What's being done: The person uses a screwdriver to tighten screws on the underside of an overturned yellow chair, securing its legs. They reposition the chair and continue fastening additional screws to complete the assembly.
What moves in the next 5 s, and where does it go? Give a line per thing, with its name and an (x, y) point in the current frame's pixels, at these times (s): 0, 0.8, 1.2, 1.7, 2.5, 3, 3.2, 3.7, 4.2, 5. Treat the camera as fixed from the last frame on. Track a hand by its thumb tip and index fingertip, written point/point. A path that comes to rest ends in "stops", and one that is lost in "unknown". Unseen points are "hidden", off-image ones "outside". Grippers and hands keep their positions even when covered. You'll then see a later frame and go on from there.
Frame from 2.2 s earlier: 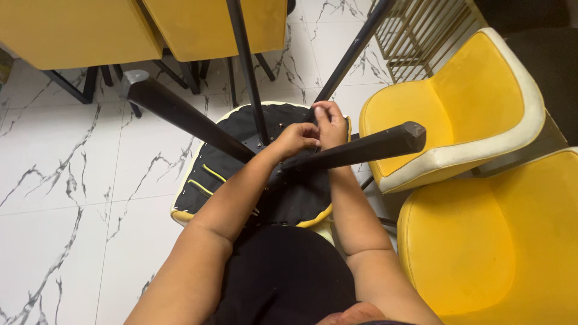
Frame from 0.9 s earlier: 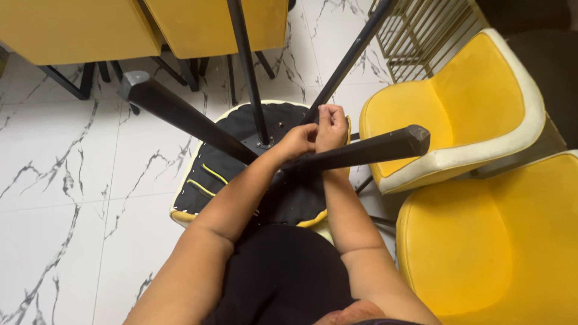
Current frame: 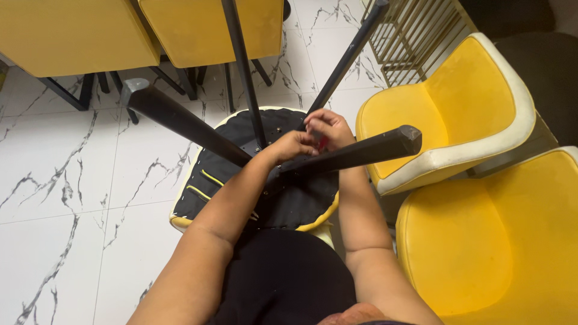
red-handled screwdriver: (322, 142) (315, 142) (319, 143) (319, 143) (320, 143) (320, 139) (320, 137) (319, 140) (318, 137) (280, 95)
left hand: (314, 154)/(318, 147) (313, 155)/(318, 150) (317, 150)/(319, 144) (317, 151)/(320, 141) (319, 152)/(321, 145) (315, 154)/(319, 150) (316, 152)/(319, 145) (316, 152)/(320, 150) (313, 149)/(312, 136) (265, 109)/(269, 108)
right hand: (312, 123)/(309, 122) (305, 126)/(304, 132) (312, 117)/(312, 118) (321, 113)/(321, 116) (312, 117)/(312, 115) (322, 117)/(316, 123) (333, 115)/(327, 119) (320, 117)/(321, 134) (322, 112)/(322, 128) (279, 84)/(282, 74)

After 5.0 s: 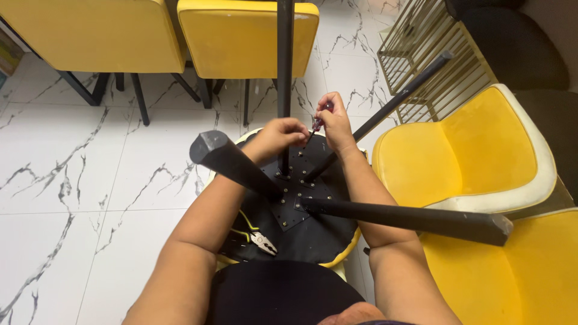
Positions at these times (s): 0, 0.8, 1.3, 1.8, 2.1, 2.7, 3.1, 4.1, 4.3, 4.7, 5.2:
left hand: (302, 136)/(305, 135) (308, 144)/(314, 140) (308, 145)/(313, 141) stops
right hand: (319, 112)/(323, 103) (318, 112)/(323, 104) (320, 114)/(321, 104) (316, 117)/(316, 110) (316, 115)/(327, 114) (320, 127)/(329, 125) (320, 116)/(325, 114) (321, 128)/(318, 115) (320, 123)/(324, 118) (318, 127)/(320, 117) (316, 128)/(320, 115)

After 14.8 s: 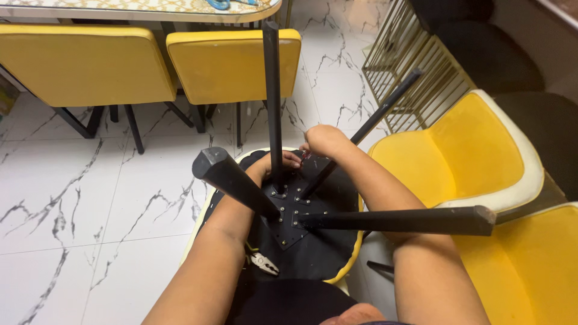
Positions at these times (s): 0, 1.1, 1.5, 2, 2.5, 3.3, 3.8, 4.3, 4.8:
left hand: (297, 166)/(300, 163) (296, 169)/(300, 165) (257, 131)/(257, 123) (304, 152)/(298, 137) (312, 161)/(312, 156) stops
right hand: (303, 150)/(312, 147) (306, 156)/(312, 149) (308, 154)/(315, 143) (303, 146)/(311, 141) (312, 153)/(309, 143) (309, 149)/(318, 146) (311, 148)/(319, 144) (311, 152)/(316, 147) (314, 158)/(315, 149)

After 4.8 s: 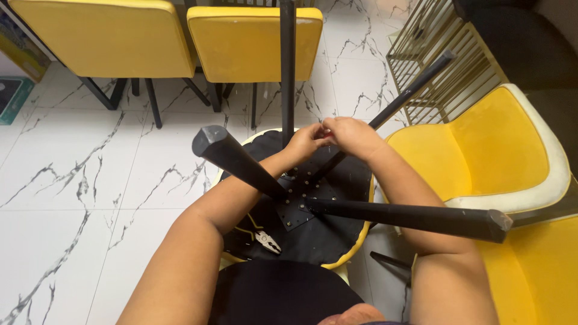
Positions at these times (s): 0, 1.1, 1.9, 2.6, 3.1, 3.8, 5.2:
red-handled screwdriver: (327, 134) (316, 142) (318, 141) (320, 146) (371, 183) (334, 205) hidden
left hand: (328, 139)/(327, 132) (285, 91)/(295, 110) (286, 90)/(296, 107) (286, 90)/(297, 107) (284, 138)/(289, 137) (264, 160)/(266, 150) (273, 169)/(275, 160)
right hand: (328, 137)/(330, 129) (318, 144)/(325, 137) (319, 142)/(316, 132) (322, 148)/(329, 139) (371, 186)/(379, 181) (345, 223)/(345, 212) (287, 156)/(287, 154)

